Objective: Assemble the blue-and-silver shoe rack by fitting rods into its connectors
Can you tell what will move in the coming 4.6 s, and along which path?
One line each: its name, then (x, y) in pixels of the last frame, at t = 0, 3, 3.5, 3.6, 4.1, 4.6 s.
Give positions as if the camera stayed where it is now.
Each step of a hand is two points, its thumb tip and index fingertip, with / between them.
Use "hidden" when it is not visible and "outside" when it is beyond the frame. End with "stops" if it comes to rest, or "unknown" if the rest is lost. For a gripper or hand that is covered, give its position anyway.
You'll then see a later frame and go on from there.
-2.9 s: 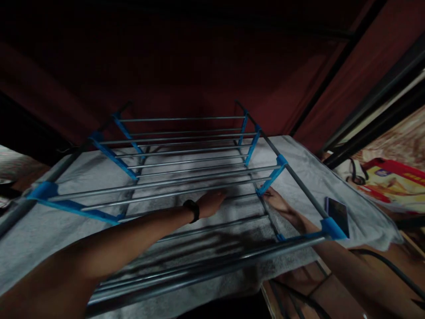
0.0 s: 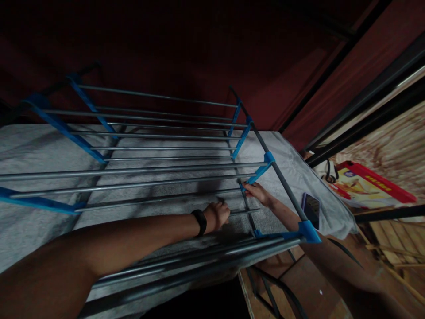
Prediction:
blue-and-silver shoe rack: (173, 168) (177, 174) (171, 174) (170, 174) (173, 175) (172, 178)
silver metal rod: (167, 198) (167, 198) (167, 198) (167, 198) (167, 198) (179, 205)
silver metal rod: (176, 223) (204, 222) stops
right hand: (242, 185)/(242, 188) (237, 194)/(238, 190) unknown

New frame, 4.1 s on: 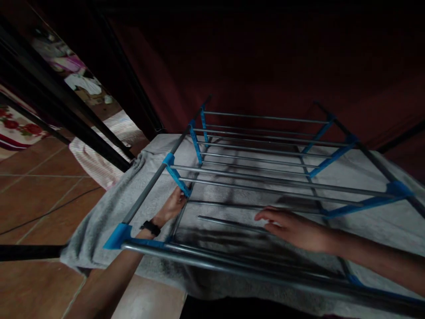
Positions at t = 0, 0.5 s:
right hand: (268, 226)/(257, 223) (236, 206)/(231, 209)

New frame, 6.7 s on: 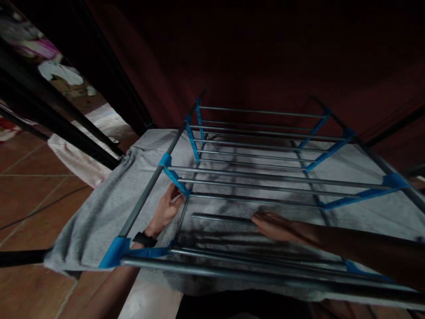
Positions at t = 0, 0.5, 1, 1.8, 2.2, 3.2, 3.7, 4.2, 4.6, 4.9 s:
blue-and-silver shoe rack: (251, 177) (251, 177) (251, 177) (251, 178) (250, 176) (246, 173) (254, 168) stops
silver metal rod: (269, 223) (266, 204) (265, 201) (266, 200) (266, 201) (260, 196) (253, 188) stops
right hand: (264, 231)/(257, 230) (254, 207)/(251, 208) (251, 202)/(247, 203) (249, 201)/(245, 202) (250, 202)/(246, 203) (247, 198)/(243, 196) (247, 196)/(247, 197) (250, 194)/(247, 196) (250, 202)/(249, 197) (415, 244)/(391, 241)

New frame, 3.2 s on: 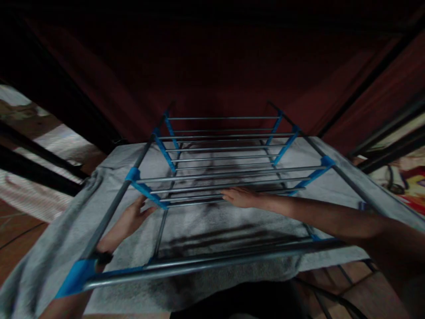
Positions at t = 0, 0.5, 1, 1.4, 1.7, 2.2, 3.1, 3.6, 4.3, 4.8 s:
blue-and-silver shoe rack: (222, 175) (229, 170) (229, 170) (229, 170) (229, 170) (231, 169) (230, 171) stops
silver metal rod: (236, 194) (229, 189) (229, 189) (227, 189) (226, 190) (225, 191) (224, 191) (225, 191) (222, 192) (221, 192)
right hand: (224, 199)/(221, 198) (224, 197)/(225, 198) (226, 194)/(225, 197) (227, 201)/(226, 197) (330, 204)/(318, 206) (306, 193)/(300, 179) (299, 190)/(295, 187) (300, 190)/(296, 186) (299, 189)/(294, 191) (297, 189)/(292, 190)

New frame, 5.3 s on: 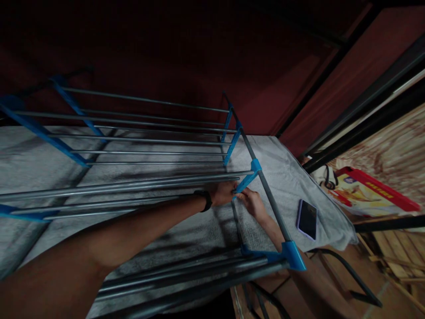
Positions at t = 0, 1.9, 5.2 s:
blue-and-silver shoe rack: (167, 174) (160, 177) (155, 178)
silver metal rod: (141, 200) (133, 204) (124, 219)
left hand: (237, 192)/(237, 194) (193, 205)/(204, 199) (24, 248)/(45, 220)
right hand: (235, 192)/(232, 194) (232, 202)/(231, 201) (226, 203)/(227, 193)

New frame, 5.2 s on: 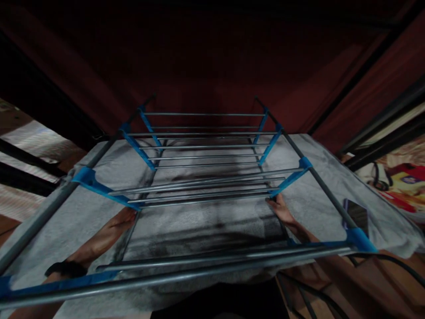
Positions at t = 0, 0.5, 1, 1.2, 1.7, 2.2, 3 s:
silver metal rod: (211, 181) (211, 181) (211, 181) (219, 183) (221, 180) (223, 176) (223, 176)
left hand: (138, 220)/(141, 204) (114, 214)/(118, 202) (91, 173)/(101, 174) (98, 170)/(109, 174) (95, 171)/(108, 177) (98, 171)/(105, 175) (96, 170)/(103, 177)
right hand: (268, 198)/(266, 189) (289, 193)/(283, 189) (265, 169)/(257, 165) (209, 192)/(202, 182) (206, 186)/(202, 187) (207, 181)/(200, 180) (206, 182)/(198, 180)

